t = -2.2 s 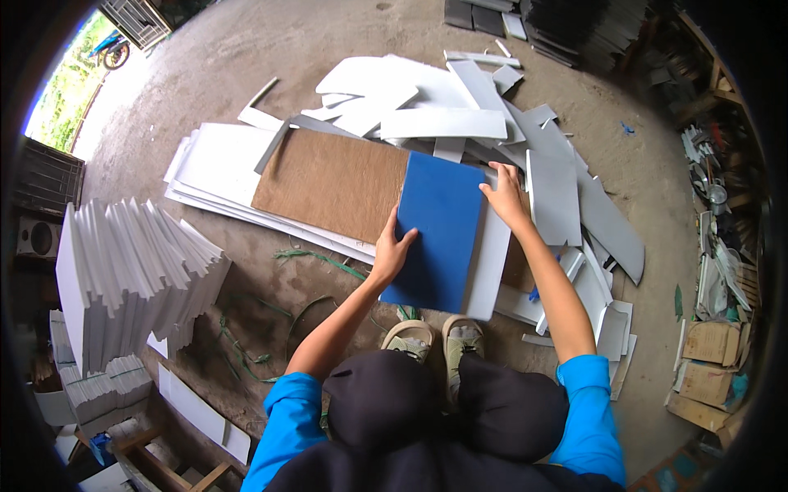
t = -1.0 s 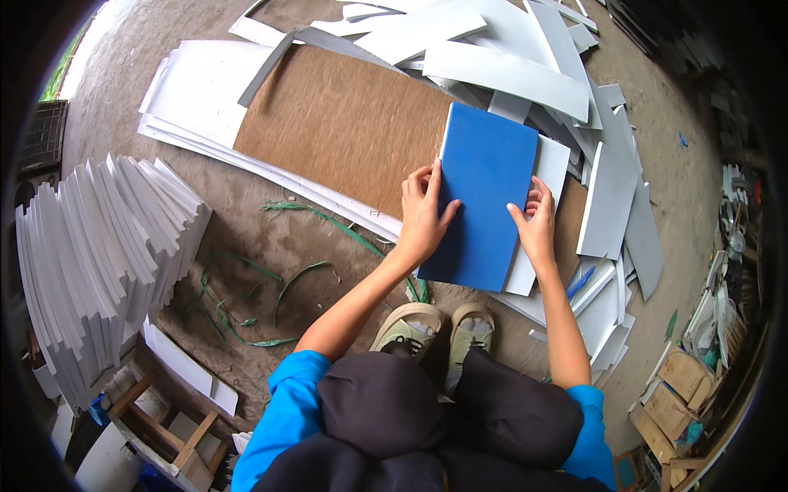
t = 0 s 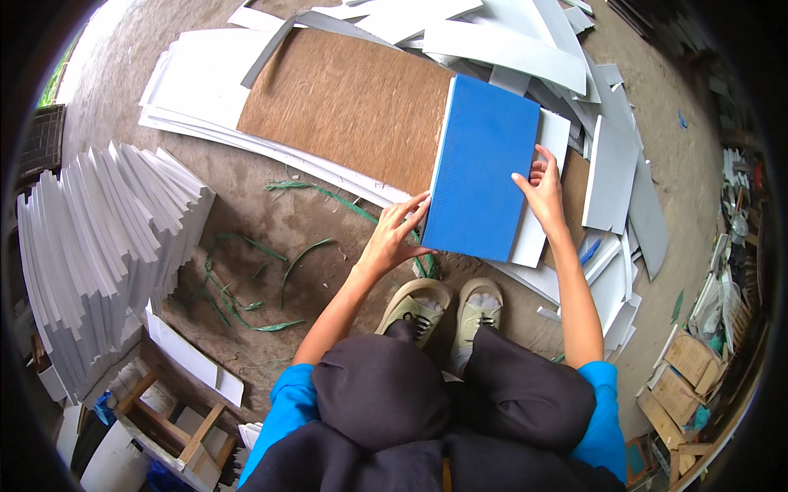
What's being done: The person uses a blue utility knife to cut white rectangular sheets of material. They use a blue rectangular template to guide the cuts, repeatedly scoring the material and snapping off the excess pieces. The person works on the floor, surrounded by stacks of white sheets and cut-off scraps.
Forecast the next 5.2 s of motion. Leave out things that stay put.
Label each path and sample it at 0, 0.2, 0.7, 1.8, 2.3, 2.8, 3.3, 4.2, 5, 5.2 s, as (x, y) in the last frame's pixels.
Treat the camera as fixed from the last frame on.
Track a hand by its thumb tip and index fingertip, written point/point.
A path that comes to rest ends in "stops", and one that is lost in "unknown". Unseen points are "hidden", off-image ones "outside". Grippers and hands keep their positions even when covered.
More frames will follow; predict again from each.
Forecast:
blue utility knife: (590, 253) (590, 253) (590, 253) (591, 255) (697, 394) (675, 436) (664, 439) (589, 231) (546, 127) (548, 135)
white rectangular foam sheet: (550, 148) (547, 164) (547, 161) (527, 202) stops
left hand: (430, 253)/(431, 199) (435, 251)/(427, 193) (474, 141)/(442, 97) (538, 252)/(568, 220) (683, 309)/(669, 269) (685, 347)/(664, 332) (681, 330)/(663, 322) (496, 221)/(514, 152) (479, 226)/(509, 158) (481, 225)/(510, 157)
right hand: (514, 176)/(537, 147) (513, 176)/(537, 148) (512, 177)/(536, 147) (566, 243)/(593, 243) (652, 323)/(709, 323) (662, 348)/(628, 335) (646, 355)/(636, 331) (567, 208)/(564, 211) (531, 125)/(535, 128) (530, 135)/(531, 140)

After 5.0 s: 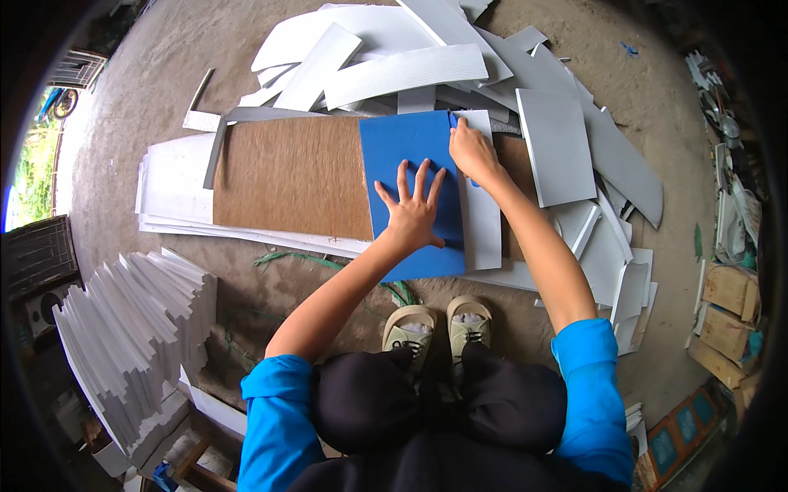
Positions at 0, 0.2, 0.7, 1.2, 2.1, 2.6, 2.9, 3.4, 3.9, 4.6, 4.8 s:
blue rectangular template: (412, 187) (416, 190) (416, 187) (412, 171) (414, 168) (414, 169) (414, 170) (413, 171) (417, 166) (418, 168) (412, 169)
blue utility knife: (457, 130) (461, 136) (469, 259) (473, 231) (480, 152) (441, 107) (462, 139) (475, 255) (474, 147) (465, 144) (477, 214)
left hand: (439, 246)/(442, 173) (441, 244)/(444, 171) (437, 242)/(451, 208) (450, 252)/(451, 200) (449, 255)/(445, 187) unknown
right hand: (455, 131)/(463, 131) (458, 142)/(464, 145) (468, 262)/(473, 263) (472, 236)/(478, 238) (475, 160)/(483, 158) (444, 106)/(448, 108) (448, 130)/(453, 132) (474, 260)/(480, 257) (469, 153)/(475, 152) (442, 123)/(448, 124) (460, 183)/(462, 183)

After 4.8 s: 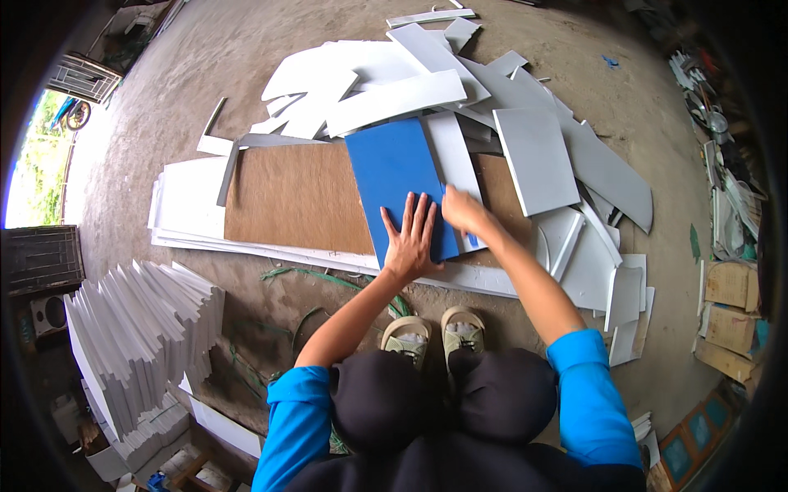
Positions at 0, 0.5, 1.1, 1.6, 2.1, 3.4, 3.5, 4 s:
blue utility knife: (465, 229) (464, 261) (433, 136) (450, 187) (467, 266) (460, 226) (465, 239) (480, 267)
right hand: (447, 200)/(451, 201) (464, 268)/(470, 266) (431, 133)/(437, 135) (435, 161)/(442, 166) (462, 266)/(467, 262) (443, 193)/(447, 192) (447, 204)/(450, 202) (474, 259)/(480, 258)

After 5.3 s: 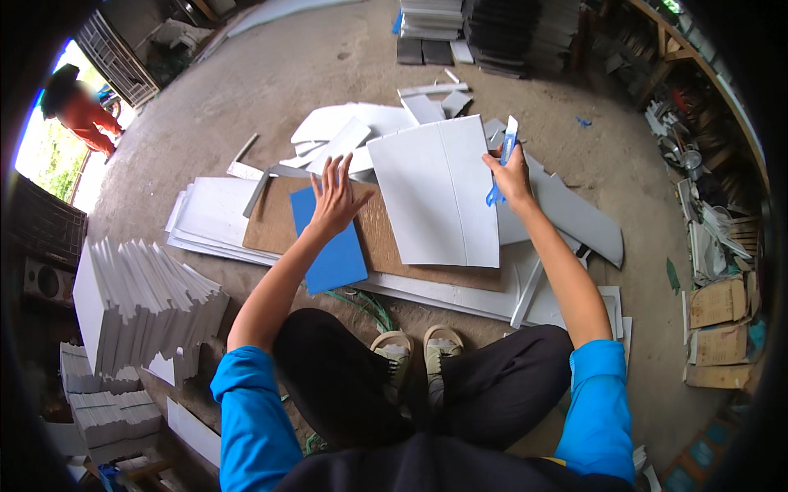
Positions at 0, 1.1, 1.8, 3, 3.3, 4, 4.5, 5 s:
blue utility knife: (504, 160) (505, 188) (456, 195) (453, 196) (451, 184) (444, 172) (443, 178) (444, 185)
white rectangular foam sheet: (438, 194) (412, 196) (420, 202) (422, 203) (422, 201) (415, 198) stops
left hand: (372, 197)/(349, 157) (414, 163)/(410, 147) (439, 166)/(433, 158) (433, 174)/(431, 163) (435, 174)/(434, 161) (444, 154)/(438, 149) (442, 159)/(437, 152) (441, 157)/(427, 150)
right hand: (481, 157)/(497, 150) (507, 191)/(510, 168) (453, 210)/(470, 198) (449, 209)/(463, 203) (456, 200)/(461, 195) (448, 184)/(452, 183) (444, 187)/(448, 187) (441, 195)/(448, 194)

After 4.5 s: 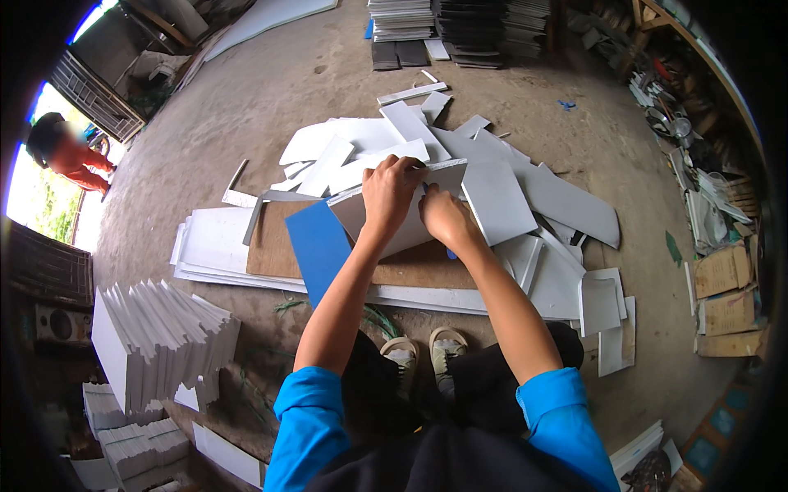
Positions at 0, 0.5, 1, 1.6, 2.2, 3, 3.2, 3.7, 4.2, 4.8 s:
blue utility knife: (427, 191) (430, 197) (435, 223) (447, 244) (458, 263) stops
white rectangular foam sheet: (404, 215) (402, 213) (402, 209) (402, 209) (359, 197) (272, 166) (179, 235) (107, 347) stops
white foam offcut strip: hidden hidden hidden (449, 196) (387, 209) stops
left hand: (423, 174)/(418, 167) (422, 171)/(409, 165) (429, 184)/(416, 173) (425, 182)/(409, 167) (279, 186)/(279, 184) (246, 236)/(231, 217) (179, 316)/(166, 302) (107, 394)/(106, 393) (121, 341)/(98, 342) (374, 255)/(369, 235)
right hand: (428, 200)/(433, 199) (427, 207)/(434, 205) (431, 227)/(437, 224) (431, 269)/(441, 265) (456, 232)/(466, 228) (342, 183)/(341, 165) (247, 249)/(249, 229) (121, 330)/(114, 301) (147, 285)/(147, 269) (449, 242)/(452, 225)

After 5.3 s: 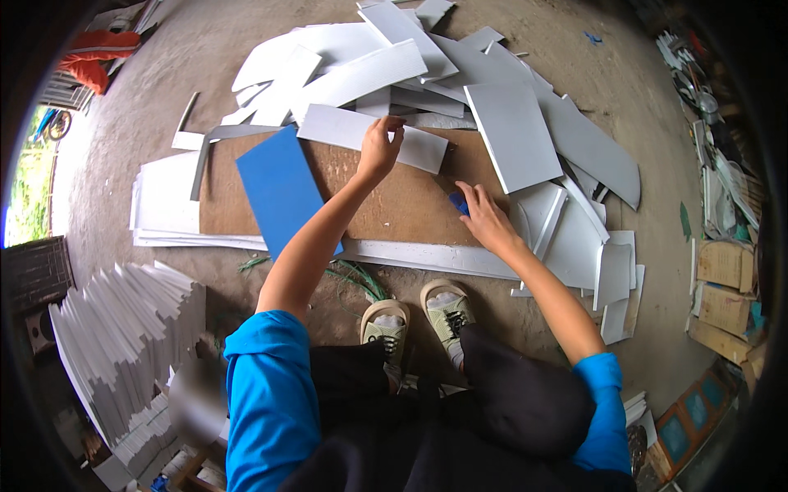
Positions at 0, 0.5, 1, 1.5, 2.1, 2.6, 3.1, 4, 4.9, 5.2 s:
blue utility knife: (461, 204) (533, 238) (538, 256) (538, 256) (538, 256) (538, 256) (538, 256) (540, 242) (541, 261) (541, 261)
long white foam sheet: (545, 101) (519, 83) (511, 25) outside (546, 63) (496, 166) (447, 164) (469, 154) (451, 154) (440, 156)
left hand: (402, 130)/(402, 121) (450, 90)/(440, 93) (490, 17)/(479, 20) unknown
right hand: (466, 218)/(464, 184) (530, 249)/(541, 218) (544, 223)/(563, 198) (682, 178)/(714, 172) (666, 193)/(701, 184) (574, 156)/(576, 142) (528, 155)/(536, 136) (531, 241)/(544, 220) (444, 217)/(449, 193) (407, 213)/(409, 186)

